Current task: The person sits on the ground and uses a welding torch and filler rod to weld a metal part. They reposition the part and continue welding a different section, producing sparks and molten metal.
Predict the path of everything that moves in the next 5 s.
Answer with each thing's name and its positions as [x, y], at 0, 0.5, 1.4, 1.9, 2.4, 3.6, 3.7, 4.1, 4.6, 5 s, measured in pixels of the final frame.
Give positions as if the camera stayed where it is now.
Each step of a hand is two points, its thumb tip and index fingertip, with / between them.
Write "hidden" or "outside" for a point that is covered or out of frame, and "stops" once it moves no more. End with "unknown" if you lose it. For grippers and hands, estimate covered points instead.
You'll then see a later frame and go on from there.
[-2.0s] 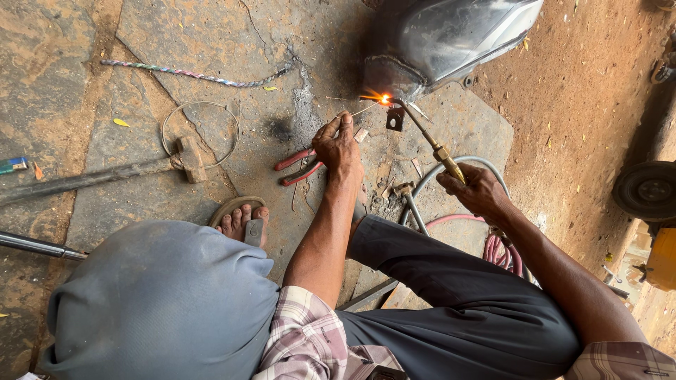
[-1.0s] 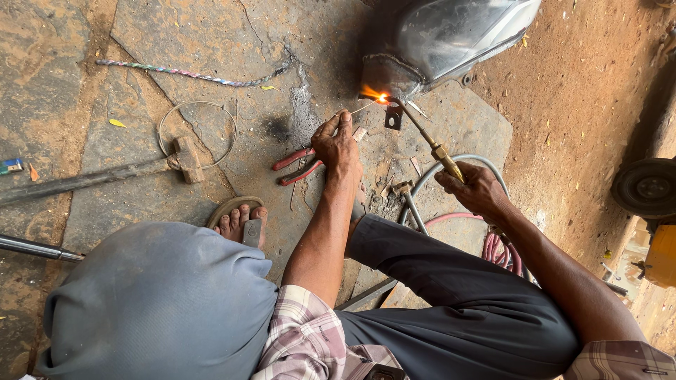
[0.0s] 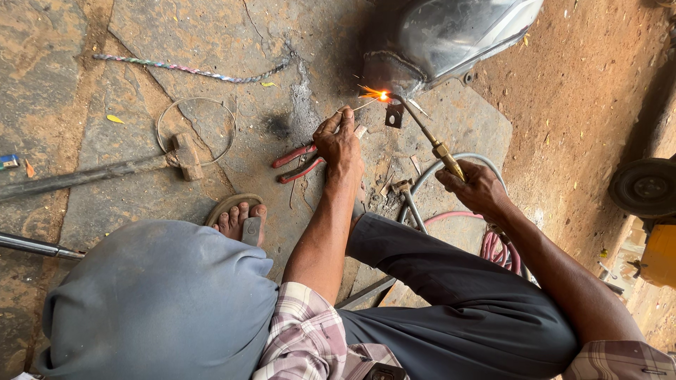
brass gas welding torch: [439, 150] [438, 150] [440, 150] [440, 150] [441, 150] [447, 160] [438, 169] [435, 182] [430, 180] [428, 180]
thin filler rod: [363, 106] [363, 106] [364, 105] [364, 104] [364, 104] [341, 109] [339, 111] [351, 108] [359, 108] [357, 109]
left hand: [349, 104]/[351, 104] [349, 103]/[351, 102] [350, 104]/[351, 103] [351, 103]/[352, 102] [350, 102]/[351, 100] [316, 100]/[301, 87] [307, 104]/[297, 92] [333, 108]/[327, 102] [343, 115]/[341, 112] [339, 116]/[337, 116]
right hand: [440, 177]/[446, 181] [441, 177]/[445, 179] [440, 177]/[449, 182] [442, 176]/[449, 182] [442, 176]/[449, 182] [453, 173]/[460, 166] [441, 176]/[447, 167] [434, 195]/[441, 191] stops

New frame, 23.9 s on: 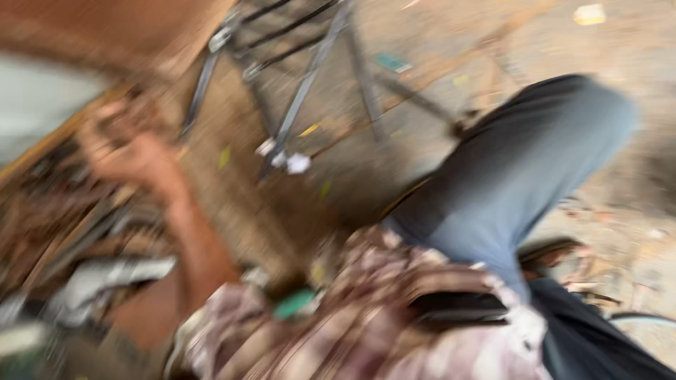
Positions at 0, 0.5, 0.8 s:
right hand: [611, 273]/[619, 274] [468, 92]/[480, 95] [464, 94]/[476, 99]

